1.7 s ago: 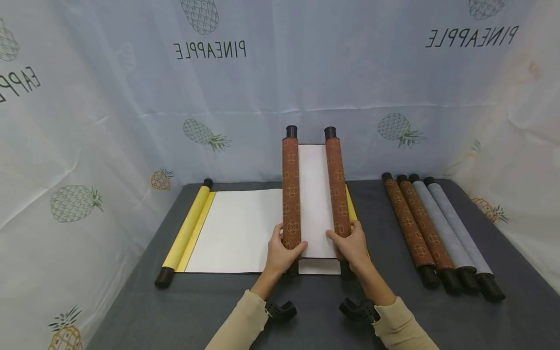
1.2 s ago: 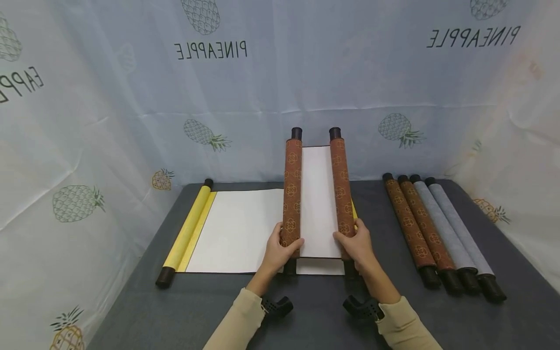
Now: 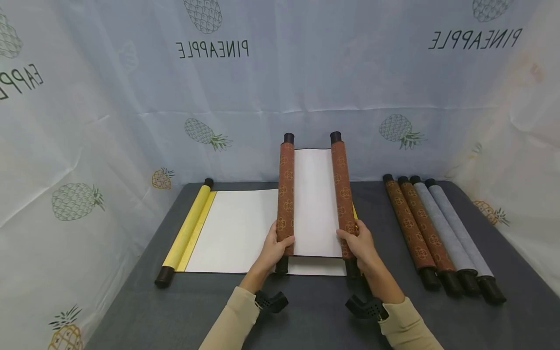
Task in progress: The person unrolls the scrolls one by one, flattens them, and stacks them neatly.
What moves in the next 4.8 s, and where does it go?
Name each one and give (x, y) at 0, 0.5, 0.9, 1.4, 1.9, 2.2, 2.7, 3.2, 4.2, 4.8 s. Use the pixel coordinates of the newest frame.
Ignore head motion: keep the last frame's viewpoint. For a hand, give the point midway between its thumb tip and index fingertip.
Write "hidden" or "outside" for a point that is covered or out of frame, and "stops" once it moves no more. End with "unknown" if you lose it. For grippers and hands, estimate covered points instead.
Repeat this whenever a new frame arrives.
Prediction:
left hand: (287, 227) (286, 227) (291, 228) (289, 231) (287, 231) (284, 229) (278, 226) (279, 226) (276, 225) (270, 221)
right hand: (344, 228) (346, 227) (344, 229) (349, 230) (353, 229) (354, 228) (355, 224) (357, 223) (363, 226) (366, 224)

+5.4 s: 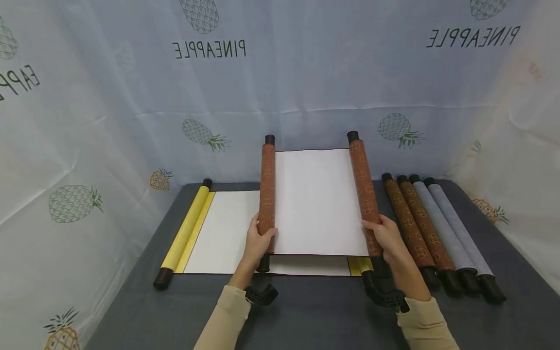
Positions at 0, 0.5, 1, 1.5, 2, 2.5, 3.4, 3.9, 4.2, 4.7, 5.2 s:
left hand: (267, 220) (267, 220) (266, 223) (265, 224) (263, 227) (260, 223) (257, 225) (254, 222) stops
right hand: (369, 221) (366, 223) (373, 223) (375, 221) (373, 221) (369, 224) (381, 221) stops

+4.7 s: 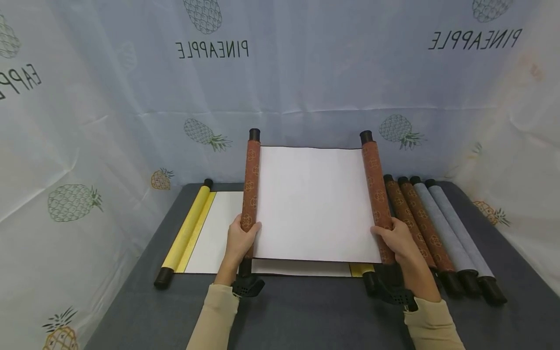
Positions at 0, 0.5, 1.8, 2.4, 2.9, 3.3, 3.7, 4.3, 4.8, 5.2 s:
left hand: (254, 221) (253, 221) (243, 218) (242, 217) (244, 218) (240, 219) stops
right hand: (383, 225) (383, 224) (387, 222) (392, 220) (394, 220) (396, 222) (400, 222) (398, 222) (400, 221) (403, 221)

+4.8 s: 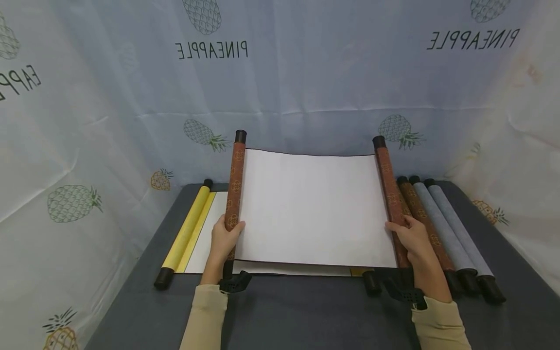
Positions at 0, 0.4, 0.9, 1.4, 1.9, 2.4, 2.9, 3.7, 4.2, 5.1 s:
left hand: (236, 220) (236, 219) (238, 220) (234, 219) (231, 222) (229, 220) (226, 218) (224, 218) (222, 218) (215, 214)
right hand: (401, 221) (403, 221) (405, 223) (408, 222) (406, 221) (409, 219) (409, 224) (413, 222) (416, 219) (418, 218)

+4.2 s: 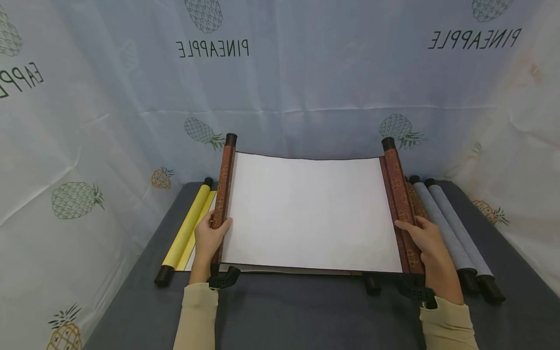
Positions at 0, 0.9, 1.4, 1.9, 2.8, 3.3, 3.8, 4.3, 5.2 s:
brown patterned scroll: (311, 213) (310, 212) (311, 212) (312, 213) (310, 213) (305, 214) (301, 216) (290, 224) (287, 228)
left hand: (223, 216) (216, 212) (219, 215) (217, 215) (205, 211) (199, 213) (197, 212) (194, 218) (196, 227)

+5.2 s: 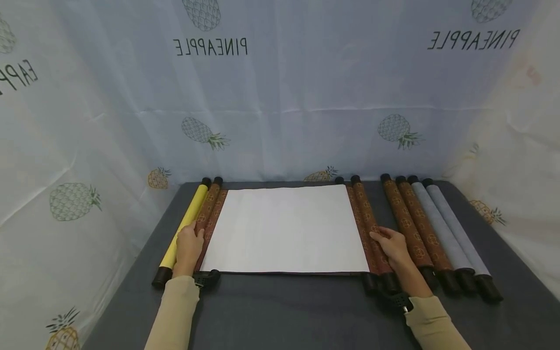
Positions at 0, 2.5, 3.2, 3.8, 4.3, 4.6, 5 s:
brown patterned scroll: (414, 226) hidden (405, 218) (383, 199) (340, 185) (330, 188) (331, 184)

